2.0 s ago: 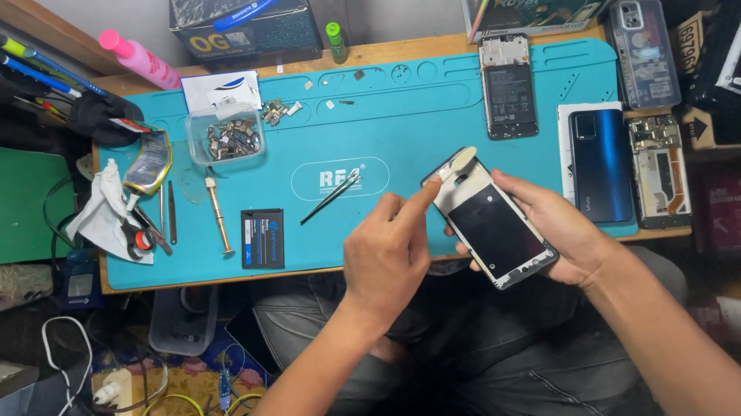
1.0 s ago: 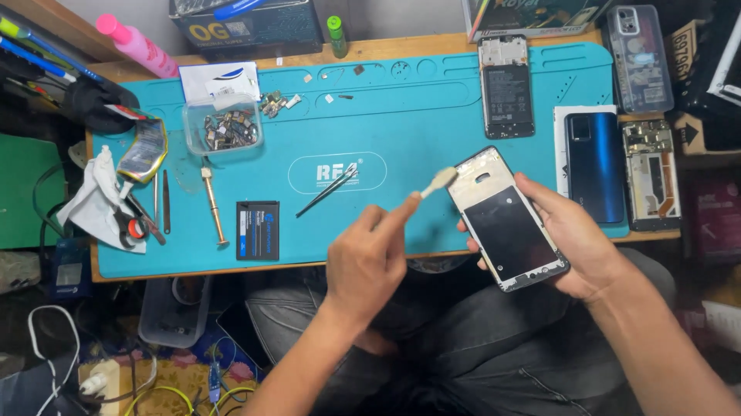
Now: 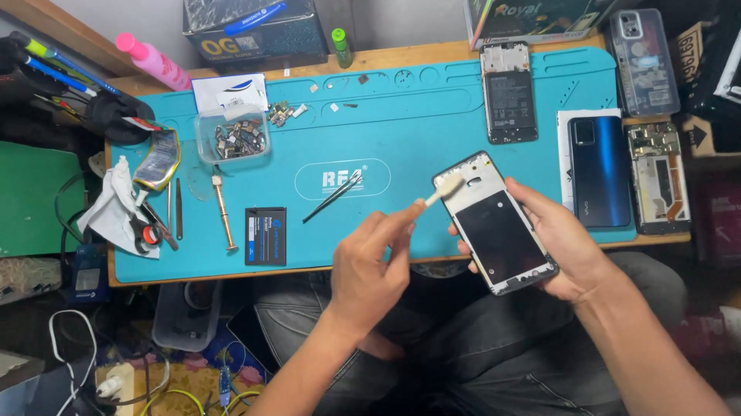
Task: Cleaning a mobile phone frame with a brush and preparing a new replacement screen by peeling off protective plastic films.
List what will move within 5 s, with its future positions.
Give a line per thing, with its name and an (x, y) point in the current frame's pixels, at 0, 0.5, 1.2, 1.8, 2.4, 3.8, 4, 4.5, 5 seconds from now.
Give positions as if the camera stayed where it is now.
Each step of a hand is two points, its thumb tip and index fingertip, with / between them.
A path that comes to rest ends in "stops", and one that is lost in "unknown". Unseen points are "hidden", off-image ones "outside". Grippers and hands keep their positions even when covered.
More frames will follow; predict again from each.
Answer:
phone frame: (494, 223) (493, 223) (492, 209) (465, 233) (492, 222) (500, 180) (504, 179) (491, 202) (495, 218)
green and white toothbrush: (427, 202) (421, 209) (429, 224) (445, 188) (429, 212) (471, 258) (455, 250) (474, 273) (460, 267)
left hand: (406, 232)/(420, 204) (395, 239)/(413, 207) (406, 247)/(424, 232) (418, 220)/(440, 194) (404, 240)/(426, 216) (451, 294)/(466, 257) (434, 289)/(446, 252) (438, 299)/(466, 271) (424, 285)/(451, 264)
right hand: (512, 183)/(463, 193) (509, 182)/(464, 194) (510, 162)/(475, 185) (481, 185)/(447, 207) (505, 174)/(467, 199) (542, 154)/(492, 145) (547, 156)/(500, 143) (509, 159)/(461, 175) (506, 178)/(466, 192)

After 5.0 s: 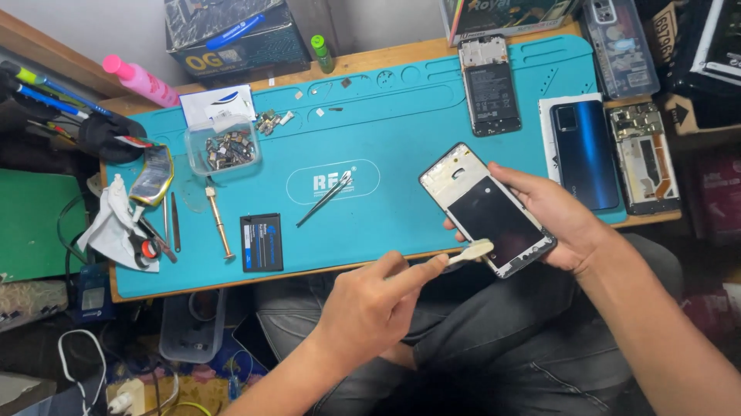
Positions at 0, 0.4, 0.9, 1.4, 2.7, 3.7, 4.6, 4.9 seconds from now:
phone frame: (487, 210) (488, 213) (482, 220) (481, 226) (479, 162) (458, 208) (481, 196) (445, 201)
green and white toothbrush: (452, 260) (404, 208) (396, 198) (389, 212) (422, 224) (387, 179) (209, 224) (197, 236)
left hand: (417, 280)/(441, 258) (381, 237)/(396, 206) (379, 227)/(389, 197) (372, 239)/(385, 208) (400, 252)/(414, 225) (372, 216)/(382, 181) (219, 240)/(208, 216) (214, 243)/(189, 221)
right hand: (496, 170)/(457, 186) (497, 169)/(455, 185) (493, 177)/(450, 193) (495, 187)/(450, 197) (509, 127)/(461, 128) (473, 169)/(430, 181) (504, 170)/(460, 165) (468, 175)/(420, 169)

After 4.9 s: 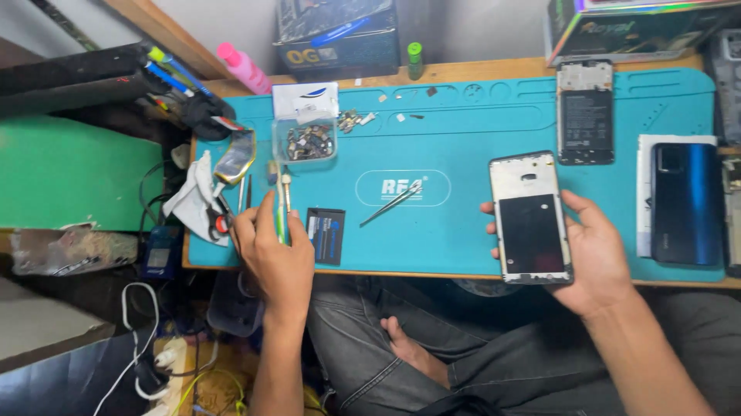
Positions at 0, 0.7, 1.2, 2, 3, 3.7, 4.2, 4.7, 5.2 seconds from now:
phone frame: (530, 218) (526, 226) (522, 231) (521, 240) (558, 205) (547, 233) (547, 245) (547, 248) (594, 213)
left hand: (292, 218)/(274, 193) (568, 289)/(548, 207) (527, 249)/(508, 182) (522, 234)/(510, 173) (498, 254)/(503, 232) (555, 291)/(556, 236) (504, 212)/(508, 188) (511, 195)/(509, 204) (440, 203)/(439, 176)
right hand: (564, 196)/(507, 181) (565, 206)/(515, 201) (560, 207)/(516, 211) (561, 214)/(514, 220) (645, 206)/(553, 157) (599, 205)/(517, 189) (589, 236)/(534, 221) (518, 293)/(533, 205) (577, 242)/(589, 171)

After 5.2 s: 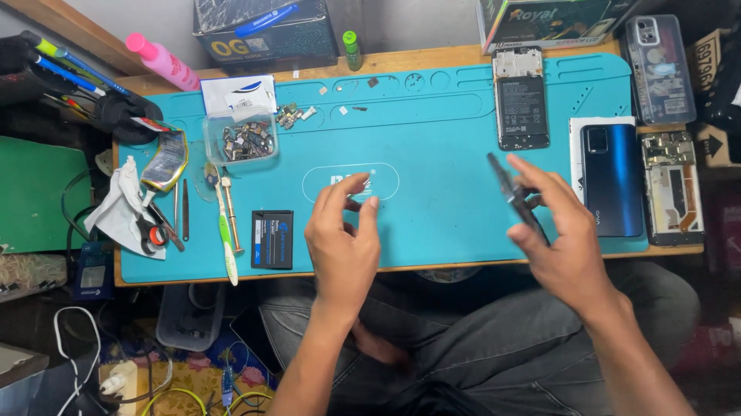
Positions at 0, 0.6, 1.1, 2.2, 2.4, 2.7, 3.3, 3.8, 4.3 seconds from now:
phone frame: (516, 201) (599, 204) (655, 205) (443, 194) (450, 195) (454, 196) (469, 171) stops
left hand: (373, 203)/(369, 176) (478, 255)/(445, 197) (516, 258)/(500, 199) (356, 241)/(351, 235) (349, 195)/(348, 184) (356, 174)/(366, 165) (332, 142)/(324, 158) (337, 157)/(351, 149) (726, 258)/outside
right hand: (503, 231)/(511, 159) (672, 176)/(585, 157) (739, 184)/(653, 144) (448, 192)/(449, 160) (450, 195)/(456, 160) (471, 192)/(478, 163) (482, 197)/(483, 165) (494, 195)/(490, 163) outside/(695, 136)

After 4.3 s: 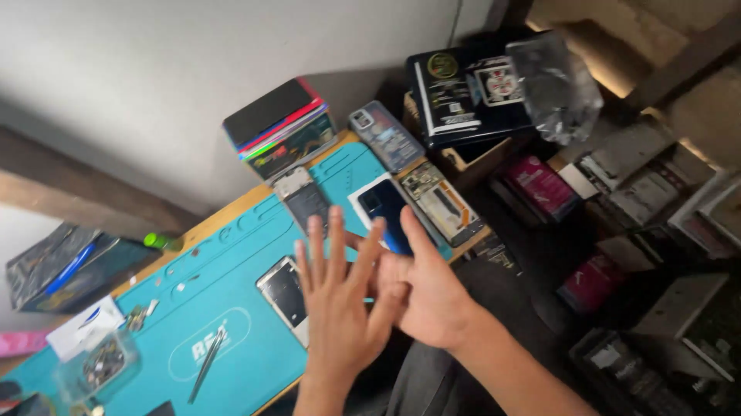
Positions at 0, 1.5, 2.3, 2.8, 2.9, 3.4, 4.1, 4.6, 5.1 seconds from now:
clear pinkish plastic bag: (556, 87) (616, 190) (563, 229) (549, 259) (546, 264) (518, 263) (478, 256) (477, 257) (560, 44)
replacement screen in black bubble sleeve: hidden hidden hidden (483, 201) (474, 211) (462, 212) (425, 209) (416, 234) (284, 250)
left hand: (403, 283)/(380, 225) (612, 238)/(625, 206) (511, 217)/(501, 196) (494, 212)/(486, 201) (489, 232)/(471, 193) (449, 251)/(447, 217) (404, 198)/(417, 201) (383, 231)/(376, 153) (236, 290)/(206, 250)
right hand: (401, 210)/(324, 238) (635, 173)/(650, 186) (532, 202)/(537, 199) (504, 275)/(479, 213) (505, 268)/(487, 205) (490, 252)/(485, 179) (469, 232)/(459, 192) (475, 229)/(459, 218) (588, 22)/(576, 9)

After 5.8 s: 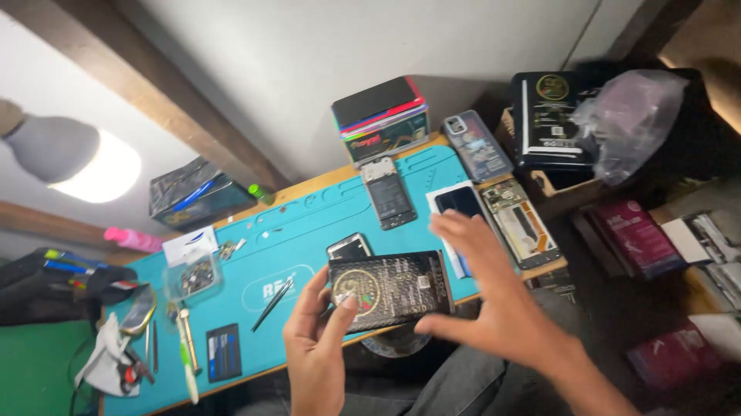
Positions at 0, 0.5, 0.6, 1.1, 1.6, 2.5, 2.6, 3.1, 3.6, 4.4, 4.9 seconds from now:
replacement screen in black bubble sleeve: (388, 290) (278, 362) (261, 370) (240, 362) (283, 352) (269, 346) (270, 347) (271, 345) (269, 348) (266, 313) (270, 311)
red and black scissors: (125, 372) (125, 372) (125, 372) (125, 372) (132, 360) outside outside outside outside (267, 403) (269, 401)
left hand: (351, 306)/(335, 267) (267, 400)/(260, 354) (245, 410)/(237, 365) (143, 413)/(151, 406) (127, 374)/(113, 377) outside outside outside outside outside outside
right hand: (420, 329)/(431, 227) (291, 407)/(262, 314) outside/(246, 323) (247, 415)/(223, 327) (283, 408)/(274, 317) (275, 396)/(251, 306) (281, 395)/(247, 311) (283, 394)/(245, 313) (283, 394)/(242, 313) (274, 354)/(244, 281) (277, 352)/(248, 278)

